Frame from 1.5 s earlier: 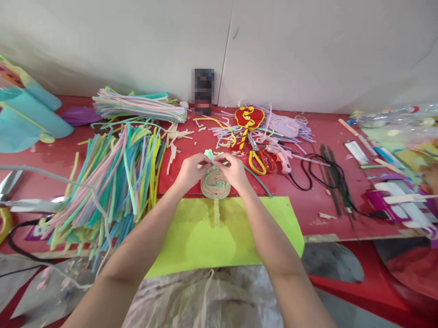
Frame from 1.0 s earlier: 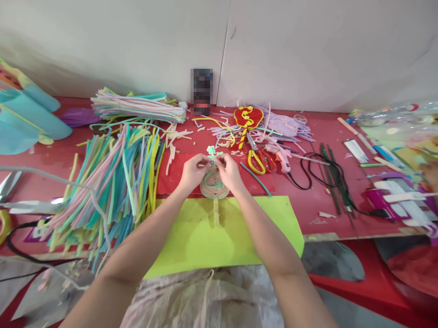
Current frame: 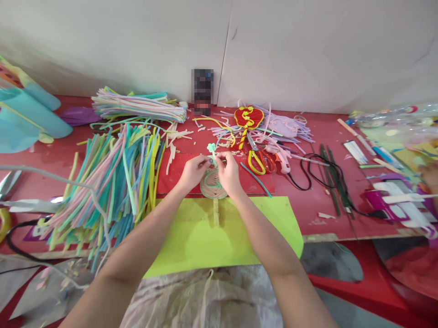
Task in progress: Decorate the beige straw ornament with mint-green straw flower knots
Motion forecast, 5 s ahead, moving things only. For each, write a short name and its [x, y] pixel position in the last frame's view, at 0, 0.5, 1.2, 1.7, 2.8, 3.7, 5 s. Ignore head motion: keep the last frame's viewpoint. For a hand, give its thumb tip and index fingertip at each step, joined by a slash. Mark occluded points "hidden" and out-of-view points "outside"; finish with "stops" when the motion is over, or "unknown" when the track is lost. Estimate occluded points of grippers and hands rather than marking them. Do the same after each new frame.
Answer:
left hand: [210, 163]/[212, 164] [208, 165]/[214, 164] [209, 164]/[210, 166] [206, 161]/[209, 161] [209, 159]/[209, 162] [211, 165]/[211, 166] [214, 172]/[214, 175]
right hand: [216, 157]/[218, 159] [215, 159]/[217, 161] [214, 159]/[216, 160] [218, 155]/[214, 157] [216, 159]/[222, 155] [217, 165]/[224, 159] [219, 169]/[218, 169]

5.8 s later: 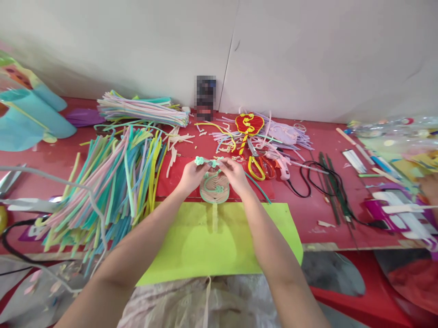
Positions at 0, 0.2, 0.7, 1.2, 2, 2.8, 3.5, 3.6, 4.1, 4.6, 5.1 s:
left hand: [211, 164]/[212, 167] [210, 164]/[212, 166] [211, 165]/[212, 169] [214, 166]/[214, 169] [209, 164]/[209, 166] [211, 167]/[211, 165] [208, 164]/[208, 159] [208, 165]/[207, 153] [207, 165]/[205, 149] [209, 165]/[211, 165] [210, 163]/[216, 171]

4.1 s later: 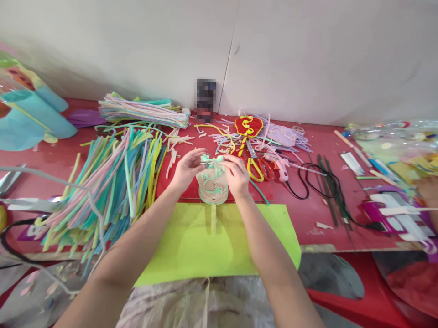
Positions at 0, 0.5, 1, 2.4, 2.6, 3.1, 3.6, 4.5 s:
left hand: [206, 167]/[204, 151] [208, 166]/[210, 167] [209, 164]/[215, 172] [211, 168]/[211, 165] [210, 168]/[210, 166] [212, 169]/[211, 167] [213, 170]/[214, 173] [208, 166]/[210, 168]
right hand: [226, 166]/[220, 164] [218, 167]/[217, 158] [219, 163]/[218, 161] [215, 166]/[216, 168] [217, 163]/[214, 167] [216, 165]/[217, 169] [217, 164]/[216, 164] [211, 170]/[214, 167]

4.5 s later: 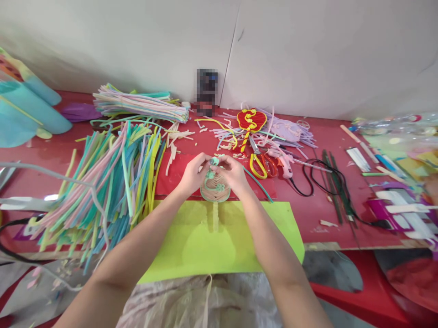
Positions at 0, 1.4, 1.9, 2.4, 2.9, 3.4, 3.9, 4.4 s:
left hand: [210, 163]/[212, 165] [208, 161]/[211, 162] [208, 162]/[211, 161] [206, 156]/[208, 163] [210, 160]/[209, 160] [216, 171]/[214, 172] [218, 176]/[215, 176] [214, 167]/[213, 169]
right hand: [213, 167]/[216, 163] [217, 161]/[214, 163] [216, 160]/[212, 161] [220, 158]/[217, 159] [217, 161]/[214, 161] [223, 164]/[219, 163] [220, 172]/[220, 171] [219, 161]/[221, 163]

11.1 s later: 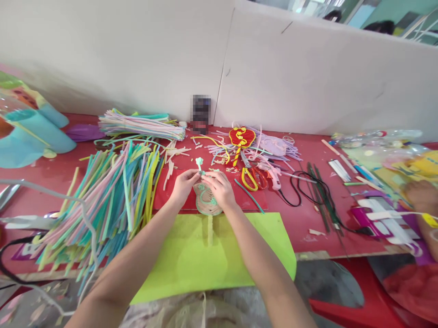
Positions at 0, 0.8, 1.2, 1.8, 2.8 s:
mint-green straw flower knot sprig: [201, 169] [203, 168] [209, 166] [214, 167] [216, 173]
scissors with yellow and red handles: [249, 170] [250, 168] [264, 162] [242, 191] [242, 193]
left hand: [202, 173]/[203, 172] [201, 169]/[198, 170] [207, 164]/[204, 166] [213, 168]/[212, 169] [214, 177]/[212, 178]
right hand: [207, 182]/[201, 177] [251, 176]/[258, 174] [258, 169]/[261, 170] [245, 199]/[253, 189] [246, 200]/[252, 192]

